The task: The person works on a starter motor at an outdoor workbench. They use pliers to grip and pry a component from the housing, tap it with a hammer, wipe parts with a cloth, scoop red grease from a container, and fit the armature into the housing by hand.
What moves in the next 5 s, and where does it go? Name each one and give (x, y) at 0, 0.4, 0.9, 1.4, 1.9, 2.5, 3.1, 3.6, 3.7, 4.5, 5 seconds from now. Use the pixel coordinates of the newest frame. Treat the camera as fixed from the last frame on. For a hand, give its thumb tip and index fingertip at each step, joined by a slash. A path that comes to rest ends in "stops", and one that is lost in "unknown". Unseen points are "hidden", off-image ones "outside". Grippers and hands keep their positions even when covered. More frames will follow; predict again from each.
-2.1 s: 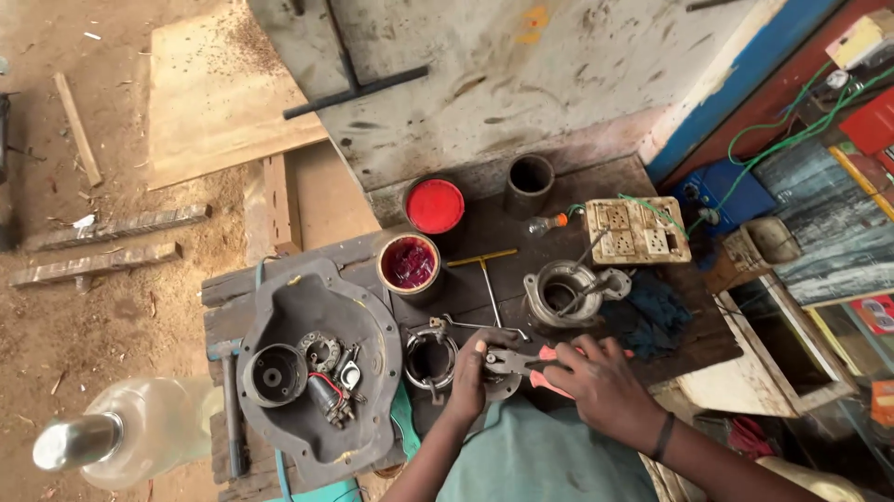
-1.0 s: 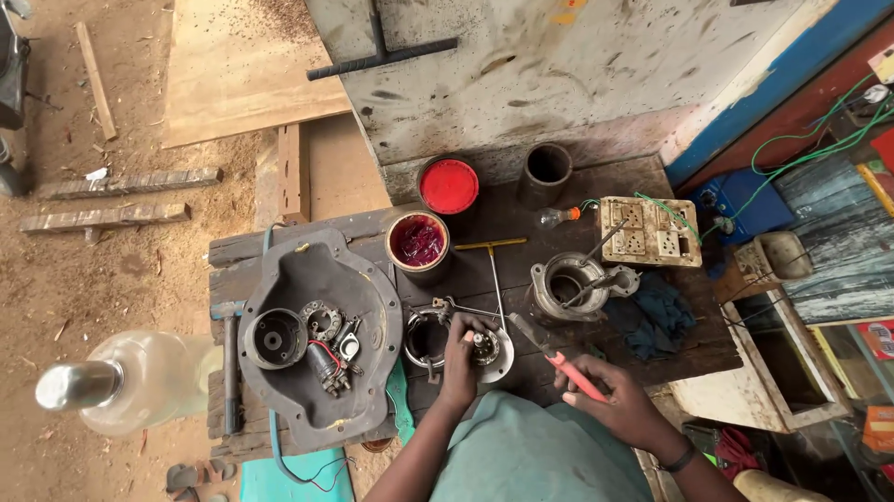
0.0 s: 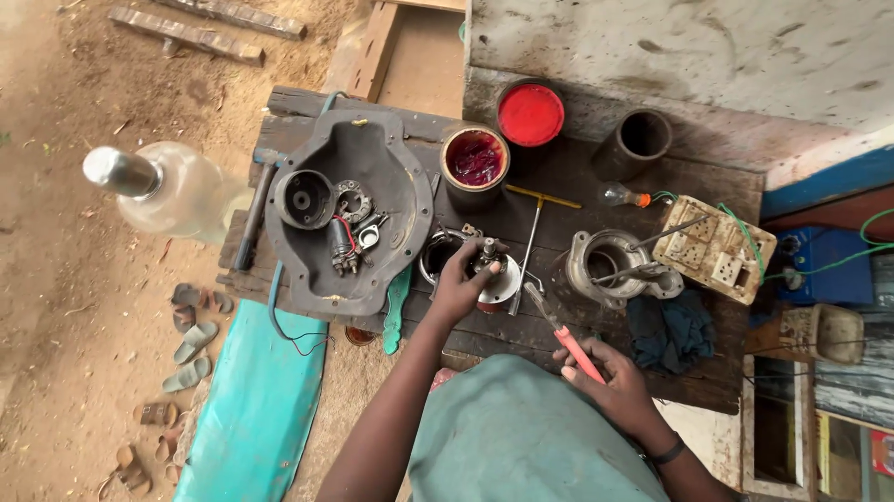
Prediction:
red-handled pliers: (563, 335) (534, 302) (510, 290) (505, 276) (506, 273) (504, 273) (498, 272) (499, 276) (498, 276) (499, 288) (494, 286)
starter armature with pinion gear and round plate: (496, 276) (493, 269) (490, 270) (489, 262) (488, 262) (489, 258) (487, 257) (488, 260) (488, 259) (488, 269) (483, 267)
left hand: (497, 267)/(499, 250) (500, 262)/(492, 238) (495, 263)/(490, 236) (493, 259)/(484, 230) (493, 261)/(485, 230) (487, 261)/(484, 228) (491, 259)/(482, 227) (488, 262)/(483, 229) (490, 261)/(483, 230) (485, 275)/(491, 241) (484, 276)/(489, 238)
right hand: (566, 373)/(569, 369) (569, 311)/(538, 316) (549, 287)/(520, 305) (543, 274)/(535, 299) (543, 270)/(522, 288) (534, 274)/(504, 287) (522, 308)/(477, 297) (525, 318)/(479, 300) (525, 319)/(481, 302) (529, 327)/(471, 311) (527, 323)/(464, 315)

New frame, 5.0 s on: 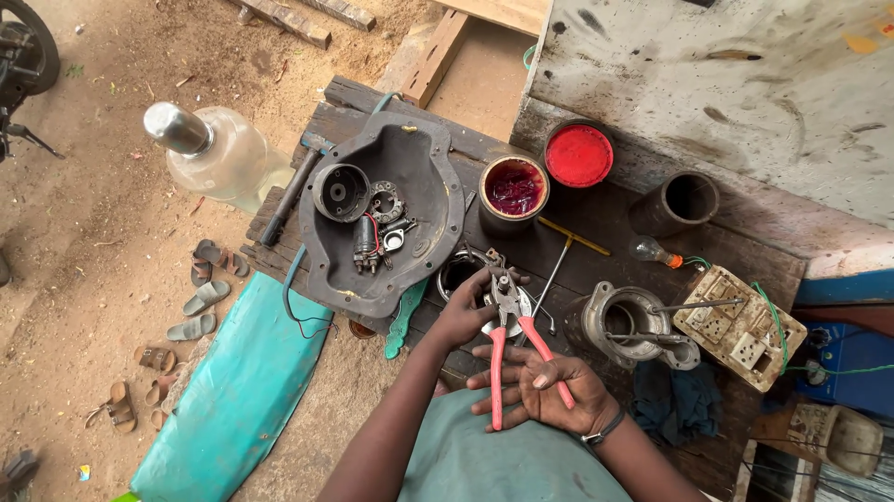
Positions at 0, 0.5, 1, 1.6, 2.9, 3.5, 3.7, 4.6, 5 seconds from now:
red-handled pliers: (514, 332) (512, 328) (508, 340) (517, 356) (501, 372) (514, 383) (544, 383) (538, 362) (555, 360)
starter armature with pinion gear and round plate: (504, 304) (504, 302) (502, 311) (507, 320) (501, 330) (506, 332) (508, 334) (500, 336) (496, 331)
left hand: (503, 313)/(517, 276) (506, 309)/(516, 273) (503, 315)/(516, 280) (510, 327)/(524, 293) (508, 340)/(517, 306) (501, 341)/(521, 305) (516, 339)/(523, 306) (490, 327)/(492, 306) (484, 320)/(485, 303)
right hand: (541, 380)/(477, 353) (522, 369)/(478, 362) (516, 351)/(494, 377) (523, 388)/(500, 390) (502, 397)/(482, 410) (524, 435)/(465, 402) (535, 454)/(486, 393) (528, 394)/(522, 372) (544, 388)/(559, 383)

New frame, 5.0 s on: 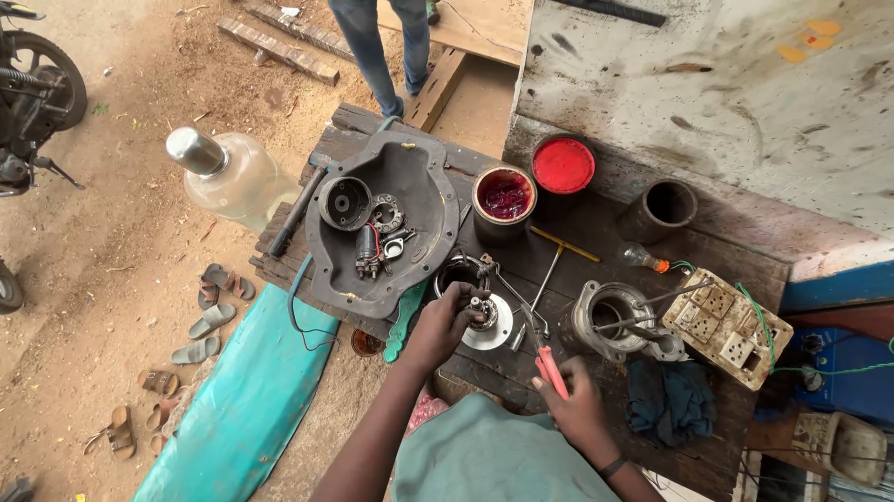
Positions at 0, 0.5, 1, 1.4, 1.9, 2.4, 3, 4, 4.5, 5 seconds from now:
red-handled pliers: (545, 356) (536, 352) (541, 344) (535, 347) (518, 358) (519, 358) (537, 373) (532, 379) (524, 371) (525, 351)
left hand: (474, 309)/(475, 294) (474, 303)/(476, 293) (480, 303)/(488, 298) (475, 310)/(488, 303) (474, 332)/(478, 314) (473, 336)/(487, 323) (533, 371)/(555, 329) (532, 372)/(550, 348) (503, 379)/(539, 344) (487, 343)/(510, 307)
right hand: (534, 383)/(549, 379) (530, 384)/(548, 379) (534, 382)/(547, 372) (530, 384)/(542, 368) (513, 390)/(528, 384) (515, 389)/(531, 385) (533, 372)/(542, 356) (527, 364)/(564, 349) (497, 366)/(552, 358) (545, 389)/(542, 365)

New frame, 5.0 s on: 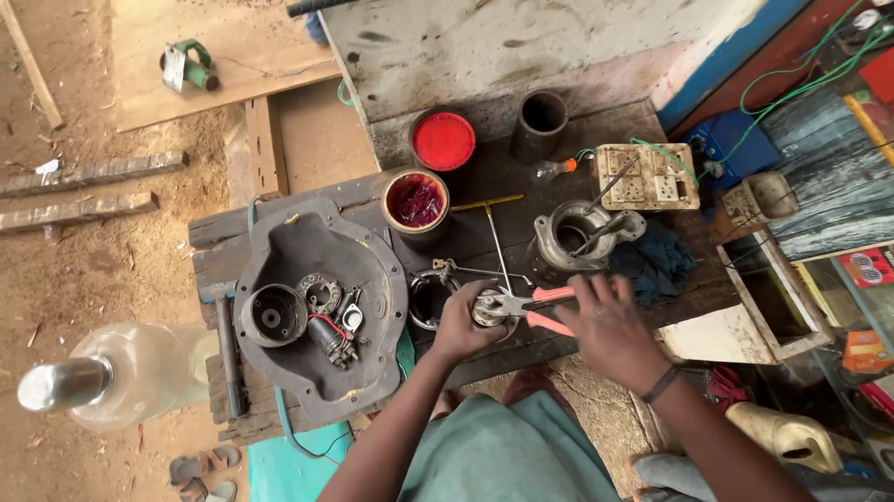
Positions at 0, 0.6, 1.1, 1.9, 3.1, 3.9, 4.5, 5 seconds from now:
red-handled pliers: (538, 308) (539, 312) (556, 316) (548, 305) (543, 303) (529, 307) stops
starter armature with pinion gear and round plate: (493, 311) (494, 300) (512, 304) (507, 290) (498, 295) (487, 294) (483, 291) (487, 297)
left hand: (502, 327)/(494, 281) (512, 308)/(498, 282) (520, 325)/(518, 288) (519, 299)/(505, 270) (517, 301)/(500, 275) (503, 292)/(485, 276) (500, 292)/(484, 273) (503, 304)/(478, 270)
right hand: (578, 325)/(560, 307) (572, 336)/(555, 312) (565, 332)/(549, 319) (565, 331)/(556, 324) (568, 321)/(556, 312) (539, 322)/(525, 312) (544, 314)/(551, 320) (555, 314)/(546, 308)

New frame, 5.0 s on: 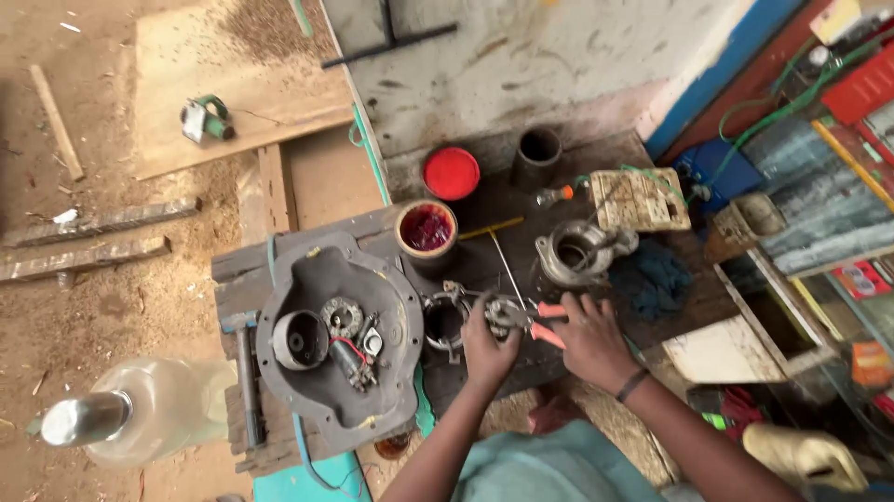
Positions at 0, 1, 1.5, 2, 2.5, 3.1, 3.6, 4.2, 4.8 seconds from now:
red-handled pliers: (541, 322) (572, 326) (588, 327) (647, 322) (640, 293) (654, 307) stops
starter armature with pinion gear and round plate: (500, 318) (518, 327) (517, 316) (517, 306) (514, 301) (521, 309) (557, 305) (562, 327) (542, 308)
left hand: (516, 324)/(490, 292) (536, 330)/(512, 309) (532, 324)/(511, 296) (544, 311)/(506, 288) (532, 300)/(501, 284) (541, 288)/(511, 286) (586, 268)/(544, 274) (589, 295)/(556, 278) (550, 254)/(521, 251)
right hand: (566, 332)/(557, 327) (584, 354)/(566, 323) (589, 356)/(575, 333) (628, 352)/(634, 327) (636, 323)/(637, 298) (530, 359)/(511, 300) (557, 356)/(546, 302) (593, 398)/(553, 319) (593, 364)/(546, 332)

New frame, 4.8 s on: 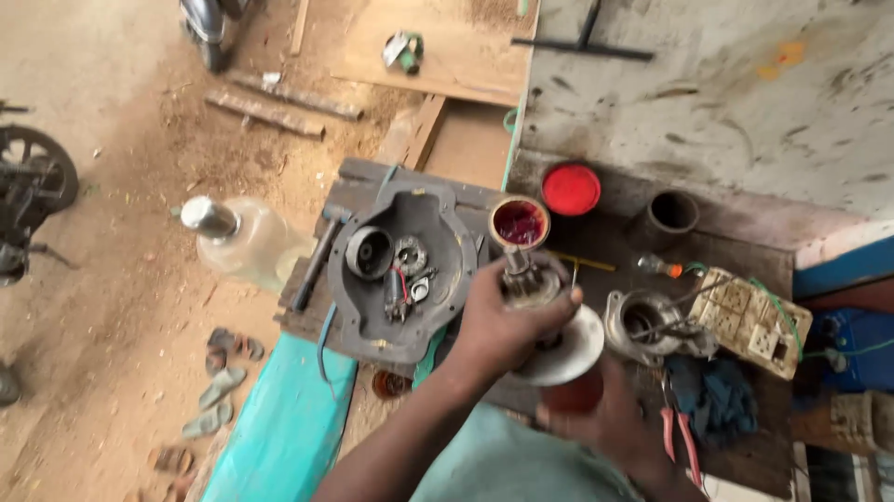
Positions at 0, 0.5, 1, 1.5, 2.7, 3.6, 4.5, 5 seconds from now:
starter armature with pinion gear and round plate: (555, 340) (560, 346) (515, 329) (389, 340) (450, 394) (466, 399) (474, 392) (481, 394)
left hand: (581, 297)/(561, 283) (583, 314)/(574, 287) (515, 353)/(517, 322) (400, 369)/(407, 327) (453, 422)/(463, 388) (469, 426)/(474, 402) (474, 409)/(483, 396) (482, 416)/(487, 404)
right hand: (572, 415)/(551, 367) (553, 412)/(556, 339) (511, 405)/(523, 334) (526, 281)/(541, 231) (545, 354)/(547, 279) (519, 384)/(515, 305) (544, 366)/(557, 309) (546, 316)/(500, 284)

